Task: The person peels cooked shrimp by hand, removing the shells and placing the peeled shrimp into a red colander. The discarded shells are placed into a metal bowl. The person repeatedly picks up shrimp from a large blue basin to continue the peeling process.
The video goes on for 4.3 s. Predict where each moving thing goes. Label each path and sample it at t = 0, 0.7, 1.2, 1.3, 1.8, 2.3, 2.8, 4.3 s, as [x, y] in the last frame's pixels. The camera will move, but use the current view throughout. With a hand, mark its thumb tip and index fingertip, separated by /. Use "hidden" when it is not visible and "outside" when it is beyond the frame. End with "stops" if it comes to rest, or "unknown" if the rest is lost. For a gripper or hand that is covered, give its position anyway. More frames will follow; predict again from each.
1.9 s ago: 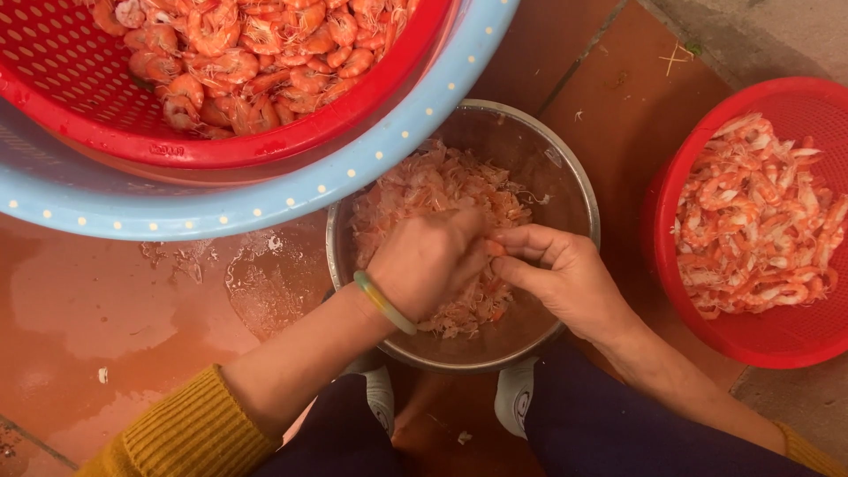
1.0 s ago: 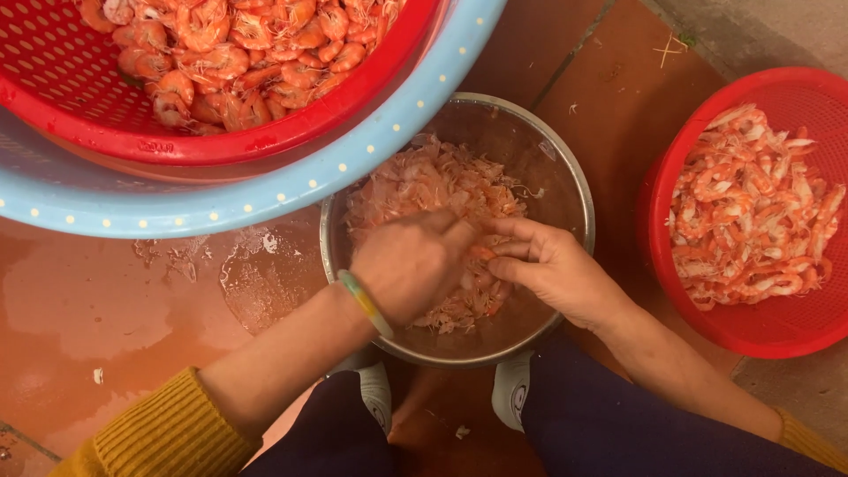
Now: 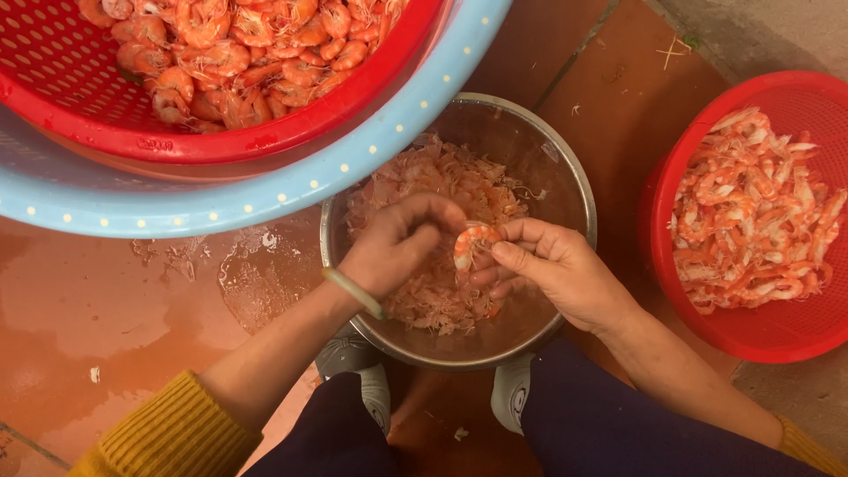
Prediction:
cooked orange shrimp: [472, 240] [467, 263] [475, 226] [468, 229] [469, 249] [478, 241] [496, 241] hidden
left hand: [446, 234]/[465, 224] [467, 235]/[482, 227] [488, 243]/[482, 223] [482, 237]/[477, 232] [463, 264]/[466, 258] [477, 263]/[468, 269] [522, 311]/[509, 323] [471, 214]/[471, 210]
right hand: [493, 249]/[480, 249] [481, 267]/[470, 265] [495, 246]/[483, 247] [490, 252]/[480, 254] [477, 267]/[474, 252] [486, 253]/[476, 240] [515, 219]/[505, 216] [498, 231]/[491, 194]

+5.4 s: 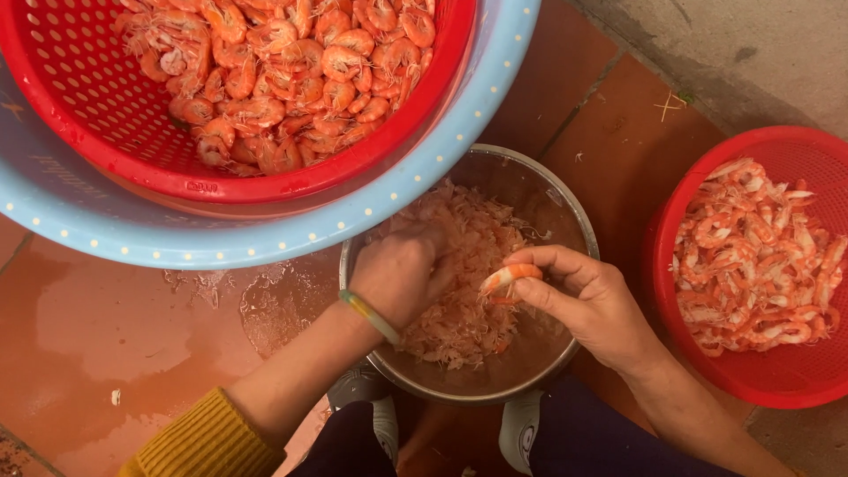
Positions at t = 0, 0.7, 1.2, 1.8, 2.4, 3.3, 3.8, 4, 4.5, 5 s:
cooked orange shrimp: [507, 277] [496, 280] [507, 273] [501, 286] [508, 296] [482, 287] [481, 255] [483, 267] [477, 268] [468, 295]
left hand: [450, 267]/[446, 263] [485, 260]/[488, 259] [489, 270]/[493, 267] [493, 269]/[495, 273] [489, 300]/[493, 294] [474, 299]/[484, 289] [497, 262]/[494, 258] [478, 278]/[479, 273] [474, 285]/[475, 280] [475, 311]/[479, 303]
right hand: [505, 288]/[494, 261] [509, 289]/[492, 269] [514, 287]/[500, 265] [515, 289]/[502, 263] [507, 314]/[490, 260] [501, 291]/[492, 285] [503, 283]/[493, 278] [499, 286]/[492, 282] [496, 288]/[489, 286] [484, 301]/[480, 282]

